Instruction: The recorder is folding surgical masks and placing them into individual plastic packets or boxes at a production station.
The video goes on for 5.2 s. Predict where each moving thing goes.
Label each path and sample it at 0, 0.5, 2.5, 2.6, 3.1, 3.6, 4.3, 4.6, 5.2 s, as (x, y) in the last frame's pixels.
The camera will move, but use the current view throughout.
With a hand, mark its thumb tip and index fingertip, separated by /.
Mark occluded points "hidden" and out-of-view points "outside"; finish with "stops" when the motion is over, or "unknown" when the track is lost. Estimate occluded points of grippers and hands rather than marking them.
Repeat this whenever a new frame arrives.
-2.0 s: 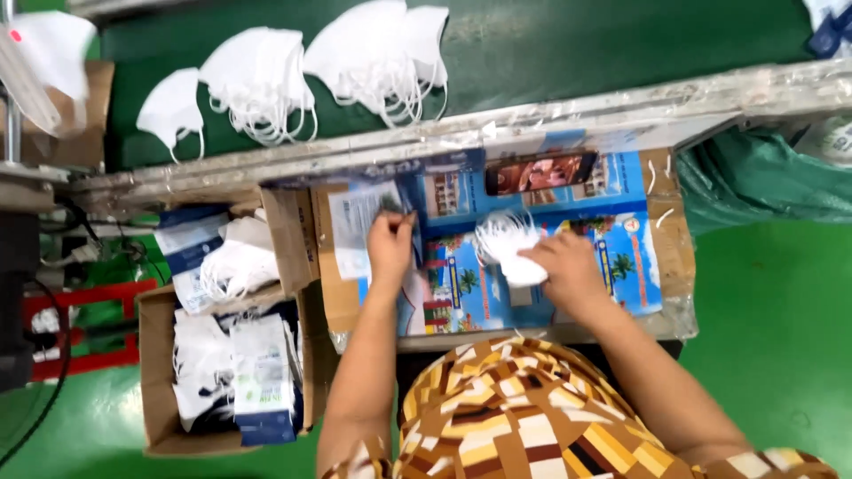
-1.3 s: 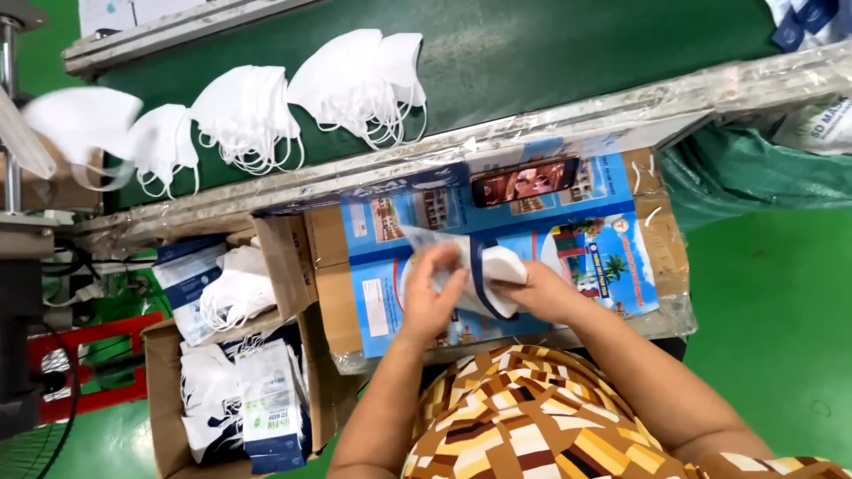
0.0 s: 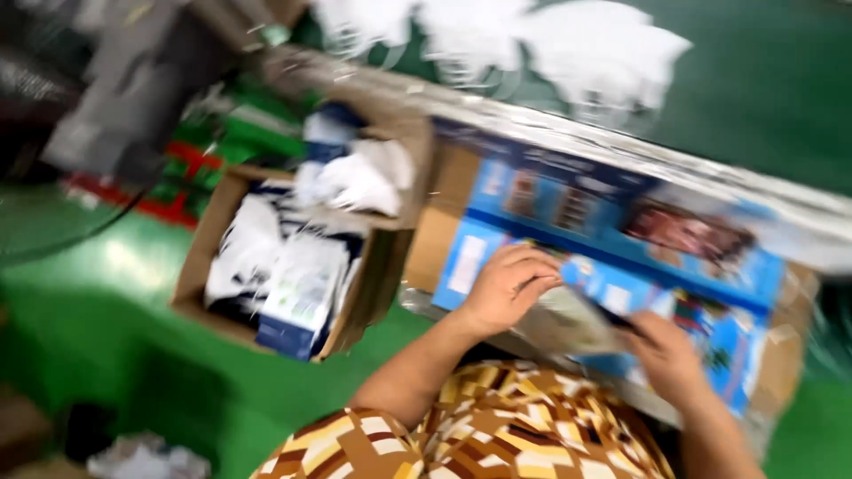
stack of white and navy plastic packets: hidden (348, 252) (535, 210) (540, 205) (545, 214) stops
stack of white masks: (606, 56) (606, 56) (606, 56) (606, 56) (606, 56) (606, 56) (771, 82) (700, 143) (605, 294)
left hand: (547, 284)/(549, 278) (344, 256)/(311, 249) (497, 214)/(495, 202) (500, 205)/(495, 193) (587, 356)/(603, 326) (421, 155)/(425, 147) outside (730, 168)/(745, 128) (598, 325)/(655, 271)
right hand: (637, 331)/(639, 323) (751, 328)/(746, 326) unknown

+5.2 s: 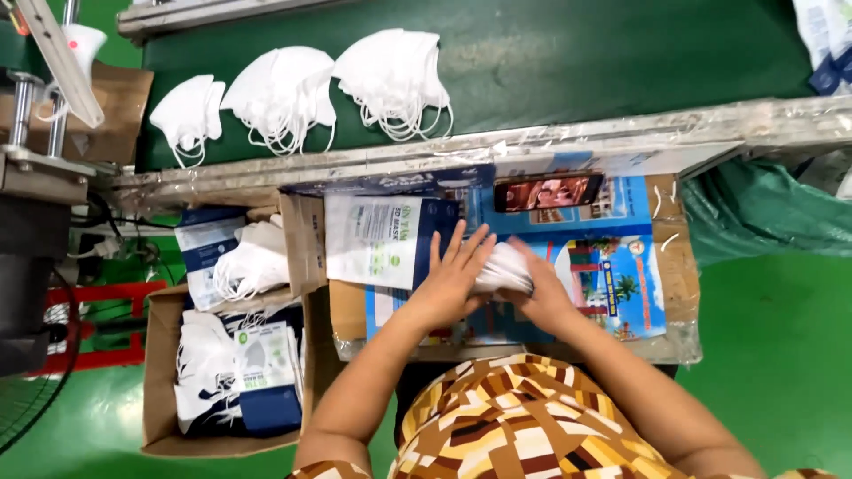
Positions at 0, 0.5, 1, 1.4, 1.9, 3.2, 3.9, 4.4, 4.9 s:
stack of white masks: (503, 269) (498, 286) (538, 273) (477, 312) (506, 266) hidden hidden hidden hidden
white and navy plastic packet: hidden hidden (388, 247) (405, 240) (454, 262) hidden hidden hidden hidden
stack of white masks: (393, 77) (393, 77) (393, 77) (393, 77) (393, 77) (382, 87) (519, 258) (502, 275) (564, 241)
left hand: (484, 303)/(488, 238) (487, 279)/(489, 231) (422, 255)/(416, 237) (442, 254)/(434, 256) (479, 271)/(477, 263) (450, 135)/(404, 78) (491, 283)/(480, 212) (486, 284)/(496, 242) (439, 255)/(434, 232)
right hand: (500, 298)/(517, 244) (496, 292)/(496, 260) (562, 269)/(552, 254) (501, 314)/(495, 288) (498, 295)/(492, 290) (670, 223)/(674, 202) (528, 275)/(537, 238) (502, 286)/(499, 265) (556, 264)/(549, 239)

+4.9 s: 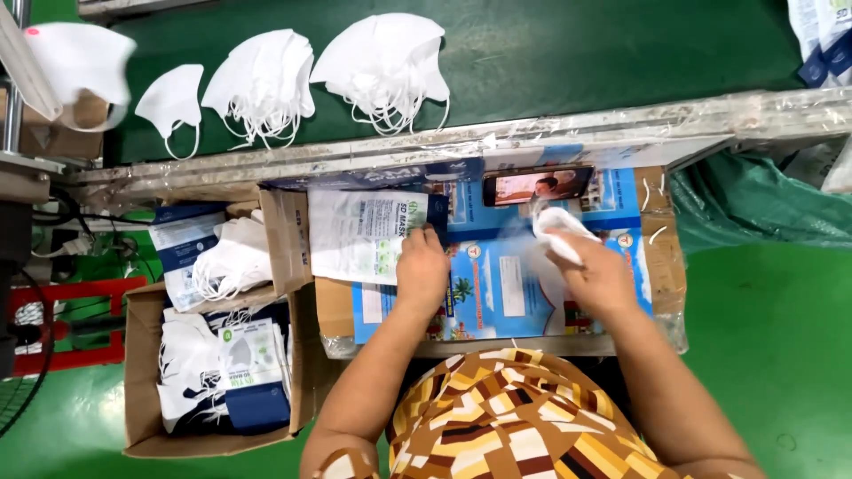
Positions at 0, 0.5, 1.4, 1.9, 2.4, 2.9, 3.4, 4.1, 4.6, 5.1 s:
stack of white masks: (562, 234) (479, 282) (489, 289) hidden hidden hidden hidden hidden hidden hidden
white and navy plastic packet: (381, 237) (434, 227) (477, 312) (473, 285) (498, 281) (608, 172) hidden hidden hidden hidden
stack of white masks: (382, 65) (382, 65) (382, 65) (382, 65) (382, 65) (382, 65) (457, 75) (506, 260) (664, 305) (512, 252)
left hand: (434, 250)/(428, 226) (464, 256)/(457, 251) (485, 268)/(480, 250) (469, 250)/(461, 247) (491, 267)/(489, 257) (444, 179)/(427, 153) (436, 122)/(439, 97) (492, 281)/(501, 224) (443, 257)/(432, 231) (451, 260)/(448, 236)
right hand: (555, 259)/(548, 233) (495, 286)/(495, 259) (493, 310)/(489, 303) (494, 297)/(489, 285) (504, 273)/(494, 262) (660, 236)/(653, 236) (616, 246)/(629, 208) (495, 291)/(515, 231) (567, 267)/(561, 258) (541, 275)/(520, 253)

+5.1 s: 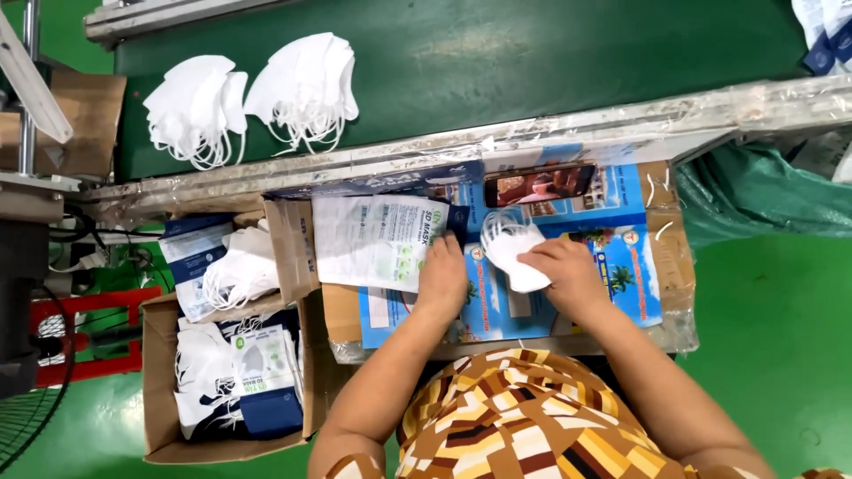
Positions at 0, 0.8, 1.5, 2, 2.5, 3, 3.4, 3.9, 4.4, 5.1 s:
stack of white masks: (514, 253) (487, 266) (483, 259) (465, 275) (491, 256) (485, 310) hidden hidden hidden hidden
white and navy plastic packet: (391, 241) (385, 243) (383, 242) (420, 238) (416, 267) (467, 307) (459, 309) (410, 328) (402, 341) (581, 187)
left hand: (454, 261)/(451, 237) (447, 250)/(440, 243) (445, 249)/(442, 245) (459, 261)/(451, 247) (475, 269)/(461, 256) (461, 286)/(458, 282) (444, 290)/(439, 284) (403, 324)/(403, 311) (372, 334)/(370, 326) (389, 245)/(371, 219)
right hand: (545, 276)/(522, 254) (518, 283)/(494, 273) (517, 278)/(491, 265) (481, 269)/(482, 254) (493, 281)/(482, 262) (492, 324)/(485, 312) (480, 326)/(477, 307) (419, 320)/(410, 307) (439, 333)/(430, 319) (633, 246)/(620, 236)

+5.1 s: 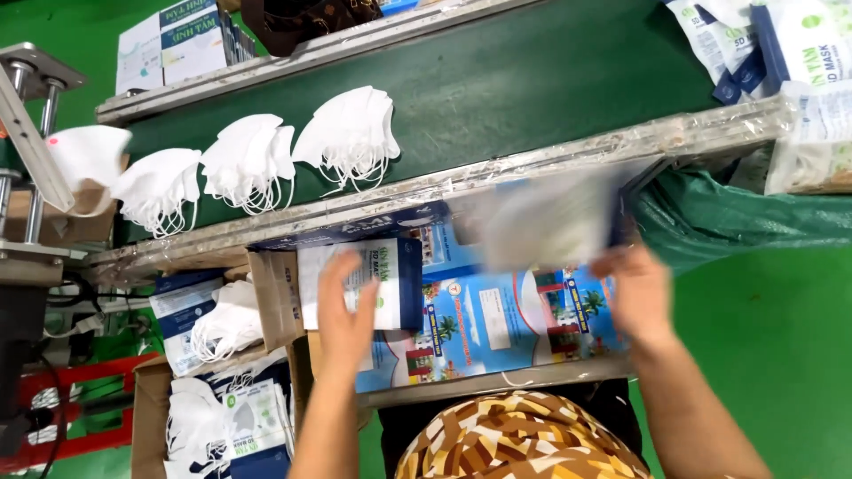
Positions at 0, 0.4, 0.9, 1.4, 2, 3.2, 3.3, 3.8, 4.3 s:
stack of white masks: (347, 133) (370, 130) (481, 274) (484, 312) (484, 298) (500, 294) (500, 292) (505, 282) (522, 325)
left hand: (377, 284)/(359, 262) (422, 163)/(371, 122) (453, 294)/(458, 271) (465, 327)/(477, 279) (474, 311)/(466, 261) (422, 266)/(412, 268) (421, 267)/(409, 268) (467, 301)/(463, 264) (457, 293)/(458, 291)
right hand: (609, 271)/(596, 263) (537, 324)/(536, 312) (522, 302)/(516, 250) (490, 332)/(489, 288) (499, 320)/(490, 280) (532, 303)/(511, 283) (533, 302)/(510, 286) (529, 285)/(521, 272) (545, 313)/(531, 302)

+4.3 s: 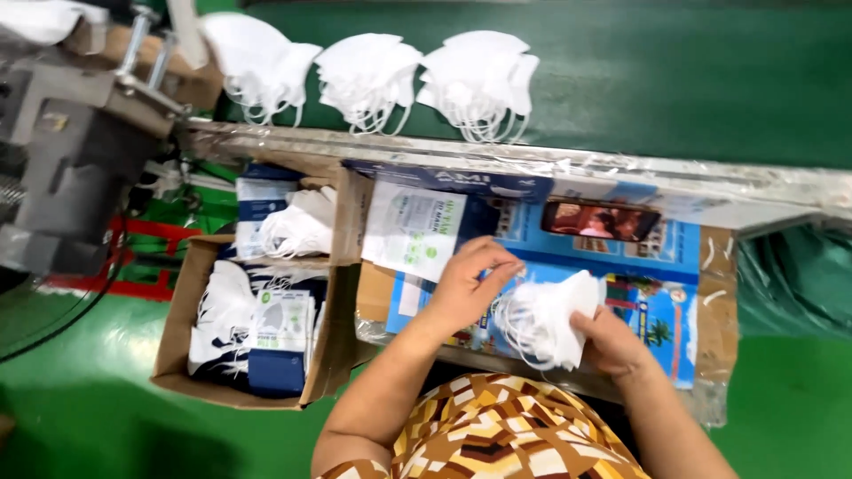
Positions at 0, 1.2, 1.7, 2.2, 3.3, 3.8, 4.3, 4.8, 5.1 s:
stack of white masks: (549, 319) (548, 271) (600, 228) (563, 277) (551, 218) (568, 214) (587, 244) (585, 249) (577, 252)
single white mask: hidden (237, 313) (215, 315) (176, 271) (176, 271) hidden hidden hidden hidden
left hand: (510, 266)/(511, 265) (206, 312)/(210, 314) (220, 328)/(190, 339) (414, 233)/(427, 202) (437, 209)/(482, 207) (444, 231)/(446, 211) (295, 213)/(284, 206) (285, 215)/(275, 208) (275, 207)/(269, 210)
right hand: (572, 315)/(557, 301) (571, 259)/(547, 251) (692, 270)/(670, 250) (582, 243)/(574, 237) (589, 185)/(549, 191) (595, 195)/(579, 190) (618, 223)/(601, 226) (611, 229)/(593, 232) (603, 233)/(585, 233)

